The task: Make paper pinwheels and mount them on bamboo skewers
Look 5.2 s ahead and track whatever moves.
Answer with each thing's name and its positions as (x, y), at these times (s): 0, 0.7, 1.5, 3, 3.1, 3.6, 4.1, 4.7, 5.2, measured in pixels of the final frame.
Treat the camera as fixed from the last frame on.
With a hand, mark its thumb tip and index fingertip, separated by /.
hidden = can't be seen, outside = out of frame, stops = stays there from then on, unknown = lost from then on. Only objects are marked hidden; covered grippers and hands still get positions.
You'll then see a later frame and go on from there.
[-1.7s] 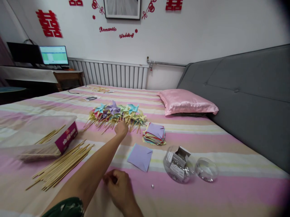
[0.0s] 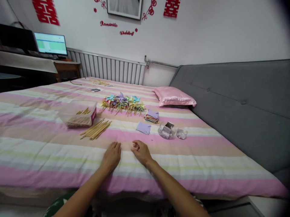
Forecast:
purple paper square: (144, 128) (141, 127) (144, 127) (136, 155) (137, 157) (137, 160) (136, 159) (138, 160) (138, 161)
left hand: (120, 148)/(121, 144) (123, 145)/(122, 148) (121, 146)/(120, 150) (134, 149)/(135, 151) (135, 150)/(136, 153) (136, 151)/(136, 155) (135, 152)/(137, 157) (138, 158)/(140, 158) (139, 160)/(140, 157)
right hand: (132, 150)/(132, 144) (140, 132)/(141, 127) (145, 128)/(144, 130) (144, 158)/(140, 155) (144, 161)/(140, 157) (140, 168)/(138, 165) (139, 160)/(141, 163) stops

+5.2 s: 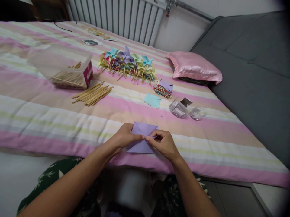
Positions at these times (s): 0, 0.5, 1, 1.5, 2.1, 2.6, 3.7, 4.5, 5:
purple paper square: (143, 137) (144, 131) (146, 134) (144, 139) (143, 141) (143, 145) (140, 131) (142, 130) (144, 130)
left hand: (146, 138)/(147, 134) (146, 131)/(144, 126) (149, 133)/(147, 130) (146, 136)/(144, 136) (145, 141)/(144, 142) (144, 144)/(142, 145) (139, 128)/(139, 128) (145, 131)/(143, 131) (147, 131)/(145, 133)
right hand: (146, 138)/(149, 142) (149, 133)/(158, 117) (151, 131)/(150, 126) (148, 136)/(147, 129) (145, 138)/(145, 130) (148, 136)/(147, 128) (149, 139)/(144, 136) (149, 134)/(149, 136) (150, 131)/(151, 135)

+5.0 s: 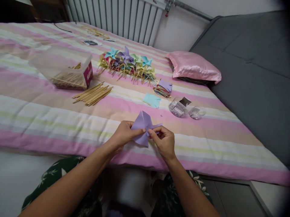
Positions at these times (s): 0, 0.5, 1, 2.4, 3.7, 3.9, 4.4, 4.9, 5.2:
purple paper square: (144, 129) (144, 129) (143, 129) (146, 138) (146, 135) (143, 130) (141, 128) (142, 127) (144, 126)
left hand: (146, 130)/(144, 132) (147, 131)/(144, 133) (146, 131)/(145, 132) (148, 136)/(150, 133) (146, 135)/(147, 130) (143, 127)/(142, 123) (141, 123)/(141, 119) (144, 124)/(143, 122) (145, 125)/(145, 120)
right hand: (149, 130)/(151, 134) (149, 131)/(151, 135) (147, 132)/(151, 133) (149, 133)/(152, 119) (161, 123)/(163, 118) (169, 124)/(169, 121) (147, 138)/(143, 133) (147, 135)/(147, 132) (149, 131)/(148, 133)

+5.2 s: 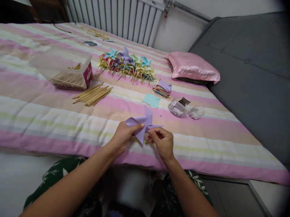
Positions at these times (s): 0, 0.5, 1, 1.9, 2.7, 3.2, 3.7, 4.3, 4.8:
purple paper square: (144, 126) (146, 125) (147, 126) (150, 127) (148, 136) (148, 136) (147, 133) (140, 126) (142, 126)
left hand: (145, 125)/(144, 120) (147, 126)/(146, 121) (148, 127)/(146, 122) (150, 129)/(150, 125) (149, 137)/(147, 139) (149, 135)/(143, 138) (147, 132)/(144, 135) (140, 124)/(137, 127) (143, 126)/(140, 129)
right hand: (148, 131)/(148, 132) (150, 129)/(150, 132) (150, 129)/(150, 133) (151, 129)/(153, 132) (148, 136)/(153, 141) (149, 135)/(152, 139) (152, 129)/(155, 134) (154, 135)/(153, 129) (143, 137)/(142, 135)

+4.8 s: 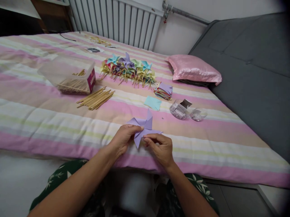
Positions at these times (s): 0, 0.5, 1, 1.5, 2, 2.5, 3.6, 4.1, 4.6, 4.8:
purple paper square: (144, 128) (147, 127) (148, 128) (147, 127) (133, 118) (135, 118) (136, 119) (136, 119) (137, 121) (139, 123)
small metal thumbtack: (163, 118) (163, 118) (163, 118) (163, 118) hidden hidden hidden hidden hidden (159, 125)
left hand: (145, 128)/(142, 132) (147, 128)/(144, 134) (148, 129)/(146, 135) (148, 129)/(144, 136) (135, 119)/(133, 122) (137, 118)/(135, 121) (138, 119)/(135, 123) (137, 119)/(135, 123) (139, 121)/(137, 125) (140, 123)/(138, 126)
right hand: (145, 139)/(144, 138) (151, 133)/(150, 136) (150, 132)/(149, 134) (149, 132)/(148, 135) (164, 118)/(164, 112) (159, 122)/(155, 121) (164, 126)/(160, 125) (164, 127)/(159, 125) (161, 127)/(158, 128) (161, 124)/(159, 124)

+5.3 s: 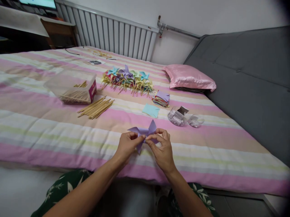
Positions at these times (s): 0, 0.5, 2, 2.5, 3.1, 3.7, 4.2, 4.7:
left hand: (146, 136)/(140, 142) (149, 137)/(148, 140) (148, 138)/(144, 145) (149, 139)/(147, 138) (148, 140)/(147, 142) (149, 140)/(148, 142) (150, 140)/(149, 141) (151, 141)/(150, 143)
right hand: (147, 140)/(146, 139) (148, 139)/(147, 139) (149, 139)/(151, 133) (148, 139)/(148, 139) (148, 140)/(147, 139) (148, 140)/(147, 138) (149, 139)/(148, 137) (150, 139)/(150, 139)

